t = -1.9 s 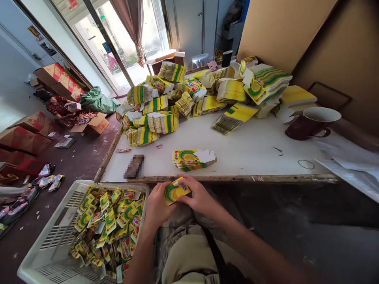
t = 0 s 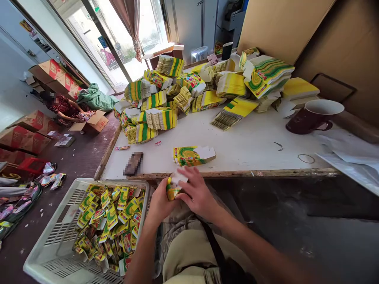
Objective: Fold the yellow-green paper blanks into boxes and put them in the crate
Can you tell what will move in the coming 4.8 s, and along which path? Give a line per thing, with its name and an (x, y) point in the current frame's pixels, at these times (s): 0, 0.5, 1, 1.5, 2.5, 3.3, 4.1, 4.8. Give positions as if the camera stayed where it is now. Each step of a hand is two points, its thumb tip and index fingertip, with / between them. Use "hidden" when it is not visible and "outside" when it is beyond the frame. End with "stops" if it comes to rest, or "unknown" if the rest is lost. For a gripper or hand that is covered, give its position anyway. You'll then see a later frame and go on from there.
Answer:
yellow-green paper box: (193, 153) (193, 153) (193, 153) (193, 153) (154, 184) (166, 181) (172, 188) (184, 189)
left hand: (179, 196)/(172, 178) (185, 198)/(177, 180) (175, 200)/(171, 185) (179, 195)/(175, 181) (146, 180)/(154, 176) (163, 183)/(164, 180) (168, 200)/(158, 174) (191, 199)/(178, 175)
right hand: (179, 190)/(175, 182) (176, 182)/(174, 177) (182, 192)/(171, 183) (180, 190)/(176, 181) (163, 204)/(164, 181) (173, 187)/(170, 186) (181, 189)/(174, 191) (189, 180)/(175, 179)

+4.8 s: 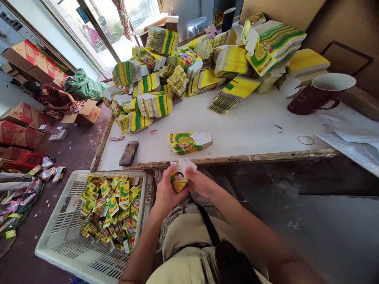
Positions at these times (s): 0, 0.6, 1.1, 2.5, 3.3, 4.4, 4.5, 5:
yellow-green paper box: (189, 140) (189, 140) (189, 140) (185, 140) (157, 171) (176, 185) (175, 185) (172, 176)
left hand: (187, 187)/(174, 164) (182, 186)/(173, 167) (176, 182)/(169, 167) (159, 182)/(155, 172) (148, 176)/(160, 166) (185, 194)/(176, 176) (183, 192)/(175, 176) (173, 185)/(169, 171)
right hand: (184, 169)/(171, 168) (176, 183)/(170, 165) (183, 175)/(173, 170) (195, 145)/(191, 137) (168, 181)/(168, 175) (174, 180)/(168, 170) (174, 182)/(169, 168) (180, 176)/(172, 167)

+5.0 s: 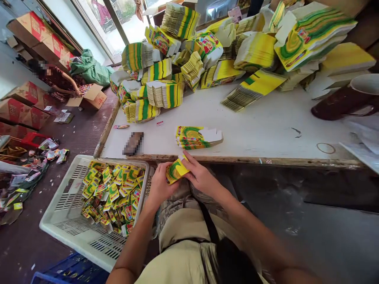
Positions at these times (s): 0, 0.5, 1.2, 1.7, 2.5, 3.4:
yellow-green paper box: (198, 135) (198, 135) (192, 135) (159, 166) (177, 170) (179, 170)
left hand: (176, 179)/(173, 165) (180, 179)/(175, 164) (136, 178)/(124, 168) unknown
right hand: (184, 171)/(177, 160) (184, 175)/(181, 166) (201, 141)/(200, 131) (169, 184)/(171, 167) (183, 175)/(177, 176) (183, 174)/(174, 167)

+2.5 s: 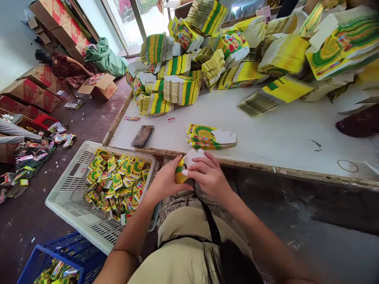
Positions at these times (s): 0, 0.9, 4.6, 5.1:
yellow-green paper box: (211, 135) (211, 135) (178, 164) (178, 166)
left hand: (191, 187)/(181, 157) (184, 177)/(182, 162) (189, 175)/(180, 164) unknown
right hand: (193, 172)/(187, 172) (193, 172)/(184, 164) (182, 168)/(176, 159) (183, 173)/(181, 167)

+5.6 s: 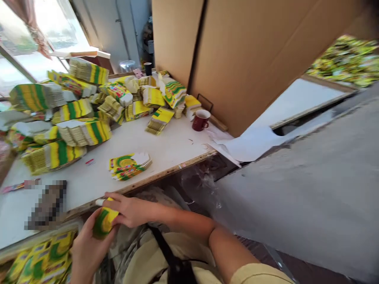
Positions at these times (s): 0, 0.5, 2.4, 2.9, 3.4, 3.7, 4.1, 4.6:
yellow-green paper box: (105, 219) (35, 270) hidden hidden hidden hidden hidden hidden
yellow-green paper box: (129, 163) (127, 165) (93, 213) (88, 214) (94, 210) (103, 204) (113, 209) (127, 211)
left hand: (115, 225)/(103, 212) (57, 267)/(25, 266) (91, 205)/(100, 188) (73, 216)/(88, 194) (83, 212)/(98, 198) (84, 208)/(95, 199) (129, 215)/(116, 193) (137, 216)/(124, 190)
right hand: (110, 224)/(100, 207) (126, 175)/(125, 164) (110, 209)/(117, 198) (112, 217)/(118, 182) (112, 218)/(109, 207) (127, 194)/(124, 197) (128, 200)/(123, 189) (125, 199)/(115, 202)

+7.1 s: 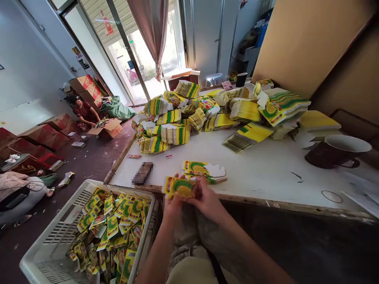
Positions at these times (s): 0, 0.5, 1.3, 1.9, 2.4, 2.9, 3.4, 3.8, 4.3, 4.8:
yellow-green paper box: (179, 189) (183, 192) (185, 192) (194, 200) (197, 207) (188, 203) (188, 205) (154, 201) hidden hidden
yellow-green paper box: (203, 170) (203, 170) (203, 170) (203, 170) (203, 170) (203, 170) (203, 170) (203, 170) (194, 174) (179, 197)
left hand: (177, 193)/(180, 182) (175, 192)/(174, 182) (172, 190)/(174, 187) (200, 218)/(189, 193) (199, 221)/(197, 198) (190, 214)/(186, 196) (188, 214)/(187, 194) (157, 211)/(151, 195) (190, 207)/(185, 188) (168, 199)/(177, 186)
right hand: (187, 196)/(191, 181) (187, 201)/(186, 194) (193, 196)/(189, 195) (198, 196)/(197, 182) (194, 204)/(187, 189) (194, 209)/(185, 196) (189, 212)/(185, 196) (196, 185)/(196, 171) (198, 185)/(202, 174) (183, 209)/(182, 195)

